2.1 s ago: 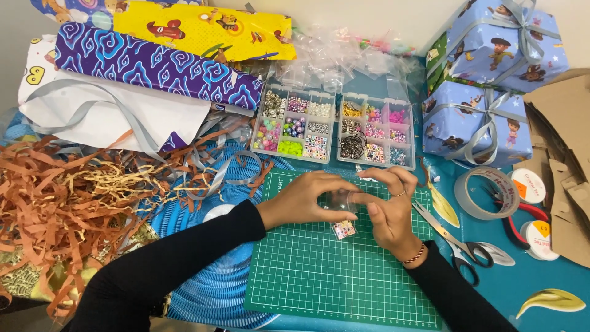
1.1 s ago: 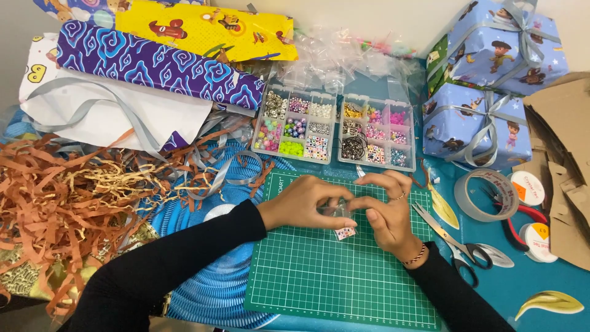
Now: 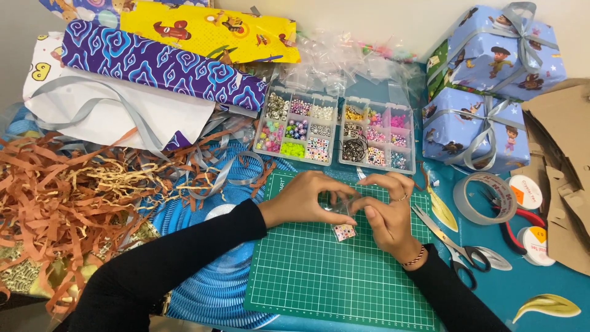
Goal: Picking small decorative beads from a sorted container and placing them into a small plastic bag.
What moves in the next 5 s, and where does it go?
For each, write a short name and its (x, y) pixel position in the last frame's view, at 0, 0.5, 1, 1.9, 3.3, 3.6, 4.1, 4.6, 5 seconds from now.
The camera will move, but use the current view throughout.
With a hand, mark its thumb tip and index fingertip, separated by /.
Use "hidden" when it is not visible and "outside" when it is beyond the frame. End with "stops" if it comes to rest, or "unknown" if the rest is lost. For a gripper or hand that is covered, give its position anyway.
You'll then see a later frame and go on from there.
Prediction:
small clear plastic bag: (343, 204) (343, 193) (340, 187) (342, 178) (317, 94) stops
left hand: (352, 226)/(355, 197) (349, 206)/(349, 187) (343, 202)/(343, 180) (339, 191)/(337, 168) (329, 102)/(315, 85) (329, 104)/(316, 92) stops
right hand: (369, 207)/(354, 210) (361, 151)/(365, 139) (330, 111)/(324, 108) (327, 104)/(321, 104) (337, 80)/(337, 69) (326, 78)/(328, 68) (320, 82)/(321, 69) stops

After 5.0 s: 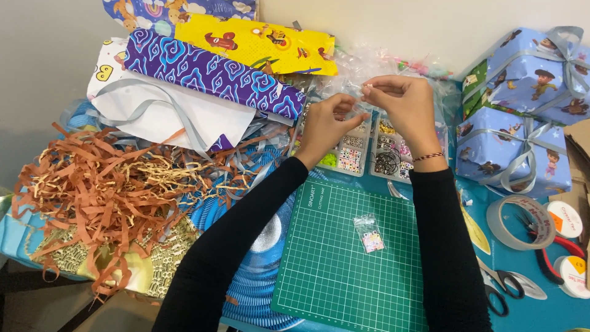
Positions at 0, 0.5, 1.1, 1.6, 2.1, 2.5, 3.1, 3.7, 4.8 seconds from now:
small clear plastic bag: (358, 109) (358, 109) (358, 110) (358, 109) (357, 108) (357, 107) (351, 77) (334, 46) (344, 84)
left hand: (369, 118)/(356, 103) (369, 118)/(357, 103) (370, 119)/(357, 103) (369, 118)/(356, 103) (368, 117)/(357, 97) (367, 117)/(360, 91) (356, 81)/(349, 67) (346, 49)/(341, 40) (352, 92)/(344, 74)
right hand: (362, 93)/(364, 83) (365, 98)/(365, 87) (368, 100)/(364, 87) (369, 91)/(364, 85) (366, 100)/(361, 75) (372, 89)/(366, 76) (357, 109)/(354, 108) (340, 120)/(335, 121) (352, 125)/(349, 121)

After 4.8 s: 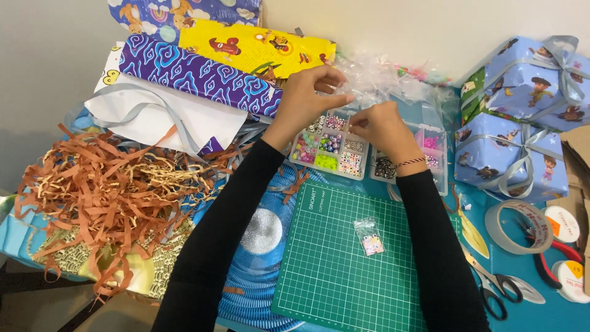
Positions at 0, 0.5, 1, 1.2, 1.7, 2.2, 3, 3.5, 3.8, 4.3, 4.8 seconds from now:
small clear plastic bag: (345, 89) (350, 96) (363, 113) (363, 113) (362, 113) (361, 112) (350, 89) (351, 95) (350, 101) (352, 111) (352, 109)
left hand: (353, 97)/(345, 79) (357, 104)/(349, 87) (369, 127)/(363, 107) (370, 127)/(363, 107) (368, 125)/(361, 106) (368, 125)/(361, 106) (359, 94)/(350, 83) (358, 102)/(348, 86) (357, 108)/(347, 92) (360, 120)/(354, 103) (358, 117)/(351, 100)
right hand: (352, 129)/(349, 125) (360, 117)/(360, 107) (372, 98)/(377, 85) (370, 108)/(369, 95) (373, 109)/(364, 97) (364, 102)/(361, 92) (367, 125)/(361, 123) (360, 130)/(356, 126) (370, 116)/(367, 111) (364, 103)/(358, 95) (368, 100)/(361, 92)

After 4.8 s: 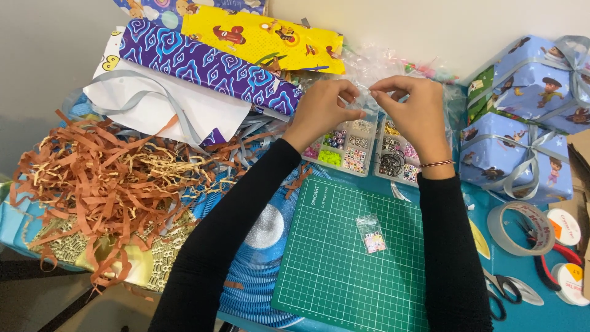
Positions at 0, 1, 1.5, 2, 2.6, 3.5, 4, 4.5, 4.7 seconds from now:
small clear plastic bag: (359, 104) (355, 96) (364, 99) (370, 108) stops
left hand: (364, 113)/(358, 95) (363, 103)/(355, 86) (370, 111)/(363, 94) (376, 120)/(370, 101) (376, 120)/(368, 101) (375, 115)/(365, 103) (371, 115)/(364, 99) (373, 117)/(369, 99) (378, 121)/(370, 103)
right hand: (375, 96)/(369, 87) (361, 123)/(359, 118) (375, 107)/(375, 99) (376, 98)/(377, 88) (374, 98)/(374, 90) (383, 140)/(381, 140) (367, 185)/(367, 182) (392, 166)/(387, 163) (396, 110)/(398, 112)

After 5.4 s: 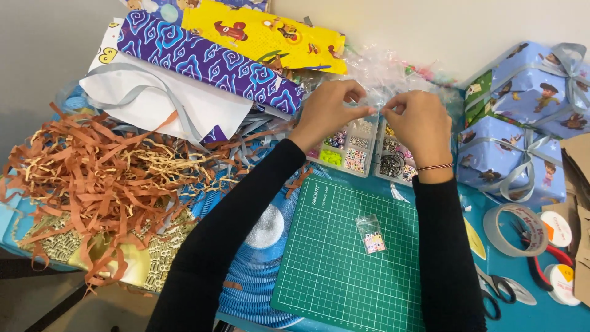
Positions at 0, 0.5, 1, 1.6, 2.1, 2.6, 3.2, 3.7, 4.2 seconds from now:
small clear plastic bag: (368, 101) (367, 77) (366, 61) (363, 73) (367, 104) (360, 92) (354, 78) (358, 83) (360, 87)
left hand: (372, 112)/(364, 98) (376, 82)/(363, 72) (376, 66)/(363, 55) (373, 80)/(362, 67) (378, 116)/(371, 100) (371, 103)/(359, 88) (365, 85)/(354, 73) (369, 90)/(359, 77) (369, 95)/(360, 81)
right hand: (388, 115)/(387, 112) (388, 115)/(387, 117) (383, 118)/(380, 122) (390, 117)/(384, 121) (374, 95)/(373, 98) (382, 92)/(380, 95) (364, 122)/(356, 121) (350, 126)/(354, 121) (360, 122)/(354, 128)

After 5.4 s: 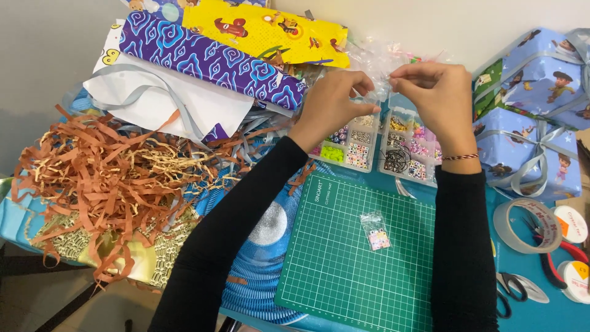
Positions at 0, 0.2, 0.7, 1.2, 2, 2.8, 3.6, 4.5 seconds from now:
small clear plastic bag: (372, 98) (372, 102) (373, 104) (371, 105) (372, 106) (371, 100) (370, 81) (370, 83)
left hand: (377, 109)/(372, 90) (378, 113)/(373, 95) (381, 115)/(375, 96) (379, 118)/(372, 100) (378, 119)/(370, 102) (379, 107)/(369, 100) (379, 84)/(368, 79) (379, 86)/(366, 78)
right hand: (392, 85)/(391, 73) (386, 90)/(386, 77) (378, 99)/(376, 90) (378, 101)/(377, 93) (382, 96)/(376, 88) (385, 88)/(384, 79) (383, 112)/(384, 121) (357, 119)/(371, 122)

